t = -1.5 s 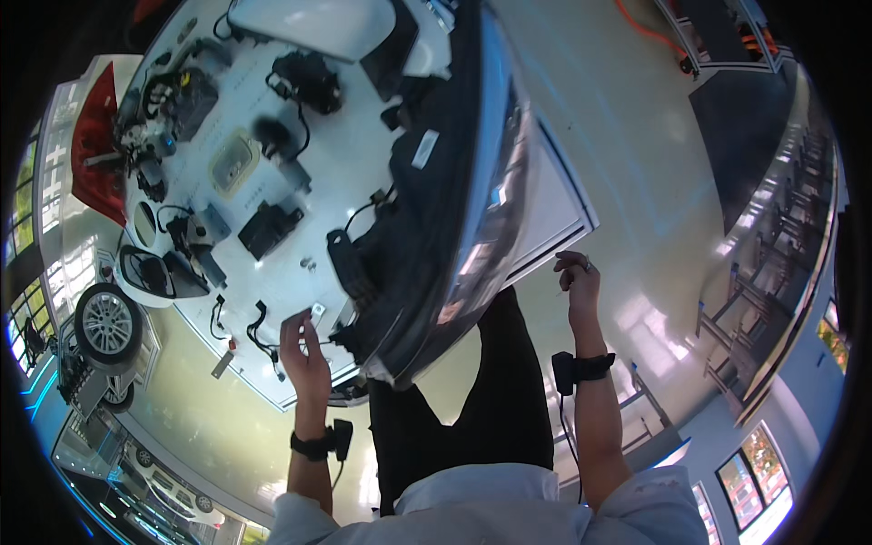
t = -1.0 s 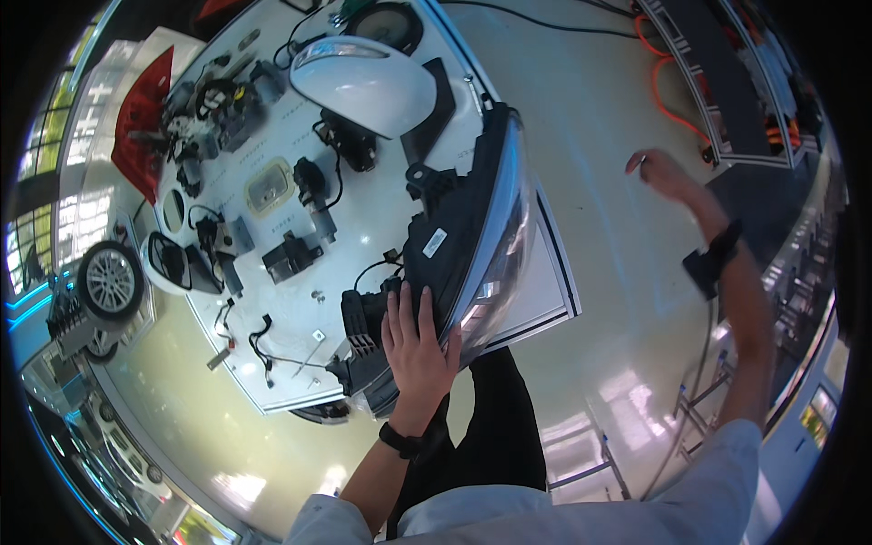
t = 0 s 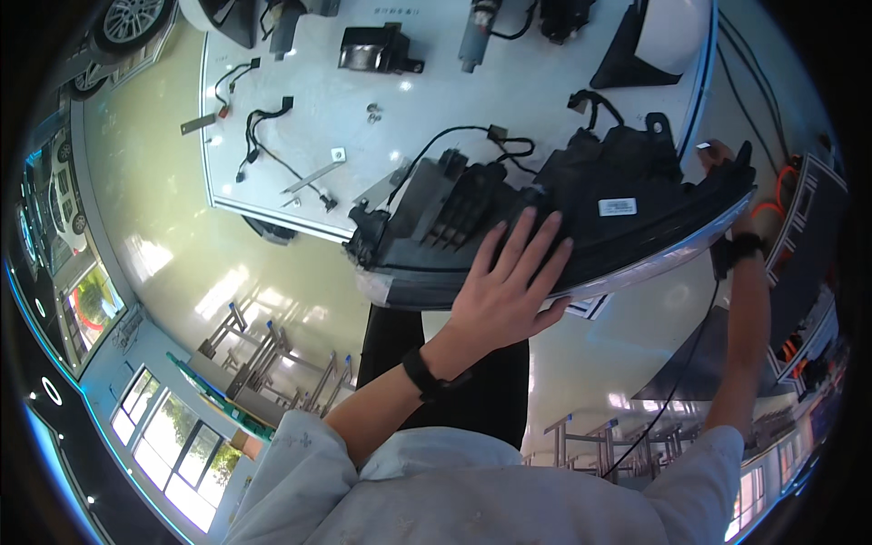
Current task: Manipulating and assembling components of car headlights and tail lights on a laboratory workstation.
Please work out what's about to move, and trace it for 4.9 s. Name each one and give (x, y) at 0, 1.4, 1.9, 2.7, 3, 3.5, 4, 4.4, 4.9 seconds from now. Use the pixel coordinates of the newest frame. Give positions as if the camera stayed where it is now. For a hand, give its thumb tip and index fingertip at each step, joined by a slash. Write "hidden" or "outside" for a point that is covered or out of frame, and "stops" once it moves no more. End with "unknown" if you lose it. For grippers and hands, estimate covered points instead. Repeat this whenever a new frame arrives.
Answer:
silver combination wrench: (704, 147) (340, 196) (345, 207) (334, 196) (330, 186) (341, 190) (342, 176) (332, 188) (344, 221)
long L-shaped hex key: hidden (466, 328) (467, 325) (462, 325) (470, 367) hidden hidden hidden (323, 270)
left hand: (560, 293)/(560, 243) (316, 188)/(349, 178) (337, 198)/(339, 192) (326, 184)/(356, 188) (330, 186)/(368, 191) (348, 207)/(371, 206) (359, 229)/(375, 200) (361, 214)/(380, 195) (381, 201)/(383, 191)
right hand: (698, 147)/(702, 140) (468, 309)/(462, 292) (466, 310)/(463, 295) (459, 312)/(455, 295) (461, 354)/(459, 340) (440, 333)/(449, 327) (442, 284)/(440, 261) (440, 290)/(437, 269) (322, 272)/(314, 270)

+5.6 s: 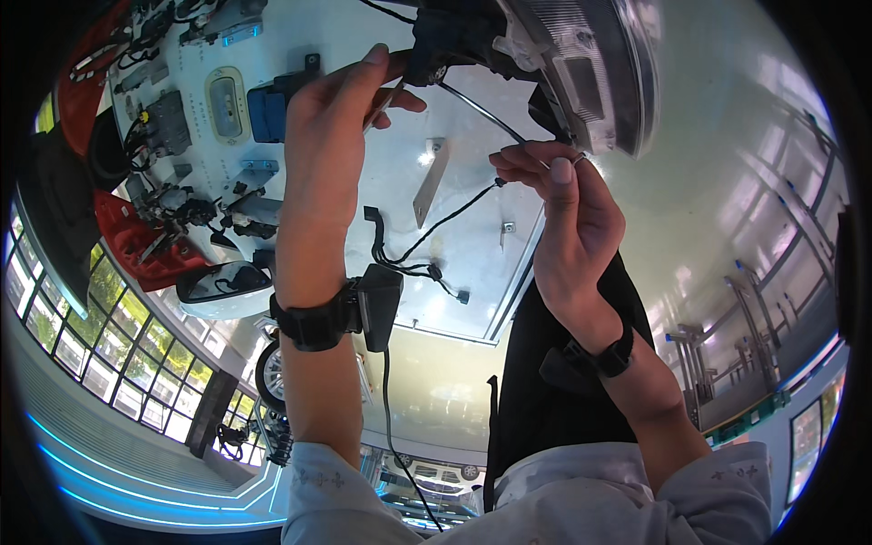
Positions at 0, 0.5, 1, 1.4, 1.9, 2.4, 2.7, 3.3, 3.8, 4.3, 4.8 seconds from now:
silver combination wrench: (383, 105) (379, 108) (379, 98) (392, 79) (378, 126) (384, 129) (386, 128) (379, 133) stops
long L-shaped hex key: (507, 129) (508, 117) (506, 108) (514, 114) (528, 118) (535, 116) (535, 116) (541, 114) (536, 122) (548, 109) (541, 105)
left hand: (377, 53)/(405, 62) (385, 55)/(404, 64) (392, 71)/(411, 68) (411, 60)/(428, 68) (405, 59)/(428, 74) (421, 65)/(434, 71) (424, 65)/(437, 71) (409, 55)/(431, 71) (416, 59)/(433, 73) (409, 52)/(431, 63) (398, 45)/(425, 59)
right hand: (567, 157)/(524, 147) (553, 153)/(538, 145) (598, 131)/(533, 134) (590, 149)/(541, 138) (548, 168)/(546, 139) (587, 150)/(556, 170) (569, 150)/(560, 135) (596, 126)/(553, 149) (571, 139)/(544, 152) (567, 147)/(567, 139) (576, 131)/(535, 155)

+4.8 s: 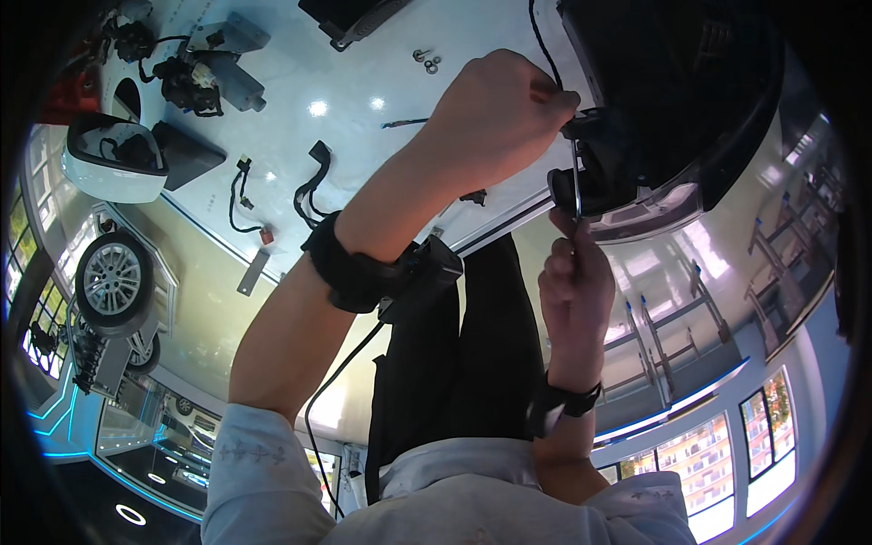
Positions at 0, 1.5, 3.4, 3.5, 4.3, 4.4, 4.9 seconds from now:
silver combination wrench: (470, 120) (470, 118) (472, 116) (471, 117) (547, 128) (549, 128) (554, 125)
long L-shaped hex key: (578, 188) (578, 197) (570, 186) (569, 186) (579, 209) (581, 207) (595, 192)
left hand: (577, 96)/(553, 103) (575, 109)/(555, 100) (585, 100)/(557, 104) (586, 100)/(557, 101) (549, 112)/(561, 114) stops
right hand: (586, 220)/(547, 213) (570, 229)/(566, 220) (594, 217)/(557, 220) (589, 217)/(556, 220) (572, 222)/(576, 213) (579, 225)/(575, 217) (596, 217)/(592, 208)

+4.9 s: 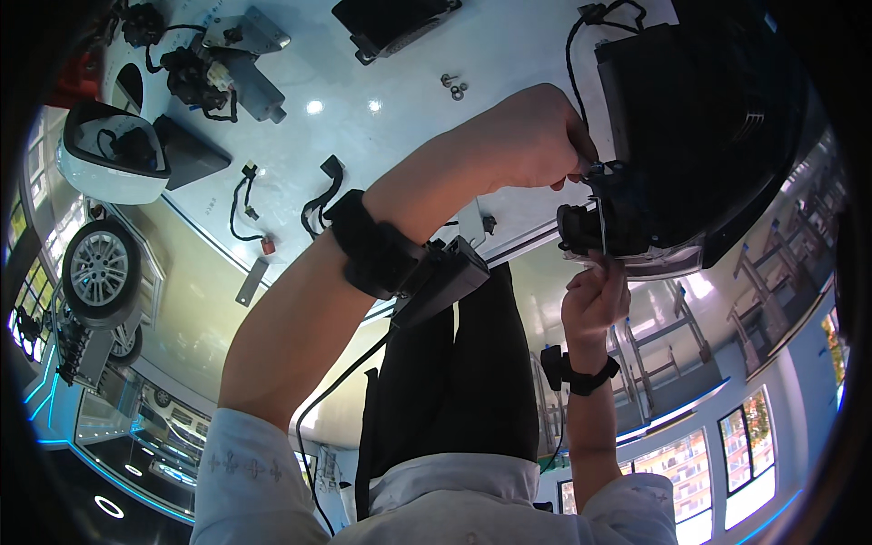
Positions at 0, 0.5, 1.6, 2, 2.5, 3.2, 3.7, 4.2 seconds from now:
silver combination wrench: (579, 174) (579, 174) (537, 148) (506, 143) (513, 141) (514, 147) (508, 145) (548, 113)
long L-shaped hex key: (604, 234) (599, 233) (527, 284) (598, 268) (600, 230) (587, 225) (591, 226) (582, 227)
left hand: (581, 164)/(588, 165) (581, 163)/(590, 165) (572, 149)/(572, 144) (561, 139)/(564, 130) (557, 134)/(559, 124) (563, 139)/(565, 128) (563, 139)/(563, 129) (550, 118)/(562, 107)
right hand: (602, 258)/(599, 248) (619, 262)/(596, 261) (544, 313)/(535, 276) (598, 297)/(596, 274) (604, 265)/(596, 231) (590, 250)/(554, 261) (592, 238)/(595, 255) (589, 252)/(559, 265)

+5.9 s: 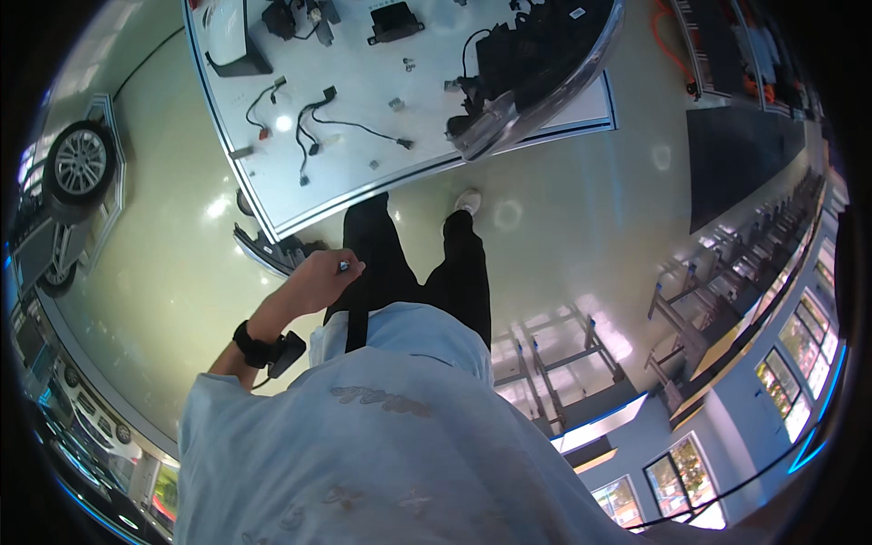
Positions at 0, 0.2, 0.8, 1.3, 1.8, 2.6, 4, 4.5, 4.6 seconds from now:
silver combination wrench: (343, 266) (426, 254) (473, 151) (478, 153) (498, 148) (488, 169) (424, 144) (441, 74) (448, 81)
left hand: (361, 260)/(353, 265) (441, 251)/(439, 260) (472, 134)/(480, 136) (473, 135)/(479, 131) (485, 139)/(485, 127) (482, 147)/(477, 146) (434, 132)/(428, 128) (442, 78)/(436, 83) (449, 85)/(441, 90)

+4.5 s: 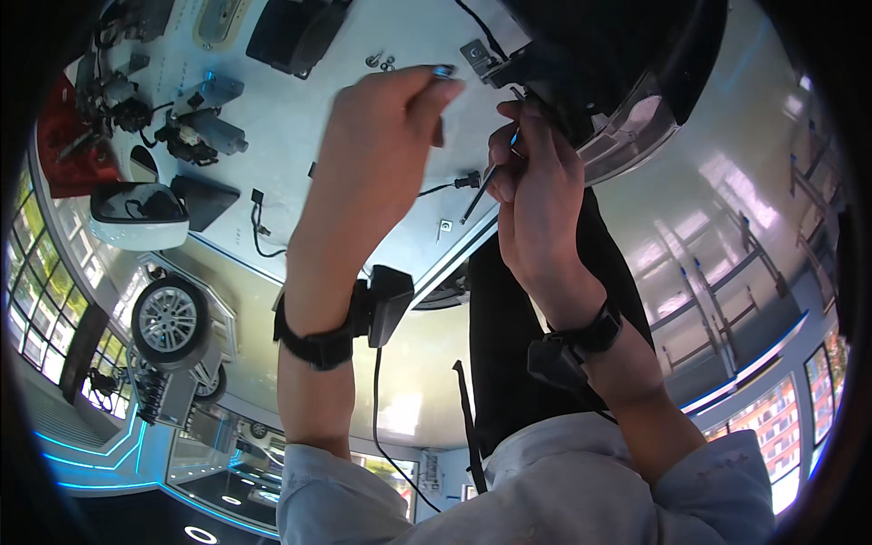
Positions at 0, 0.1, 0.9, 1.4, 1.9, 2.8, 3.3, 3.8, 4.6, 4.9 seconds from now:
silver combination wrench: (439, 75) (463, 72) (418, 69) (423, 86) (417, 92) (439, 94) (437, 97) (430, 96) stops
long L-shaped hex key: (493, 172) (492, 172) (458, 154) hidden hidden hidden (430, 169) hidden hidden hidden
left hand: (445, 88)/(443, 93) (471, 84)/(463, 96) (457, 76)/(470, 80) (430, 119)/(472, 71) (445, 112)/(467, 64) (466, 112)/(489, 73) (468, 134)/(491, 76) (446, 133)/(489, 74) (457, 123)/(484, 73) (457, 119)/(478, 70)
right hand: (531, 107)/(499, 111) (531, 110)/(498, 114) (509, 97)/(470, 93) (485, 108)/(474, 107) (479, 107)/(485, 90) (489, 102)/(462, 100) (496, 94)/(467, 92) (491, 96)/(483, 82) (501, 81)/(456, 78) (522, 96)/(463, 82)

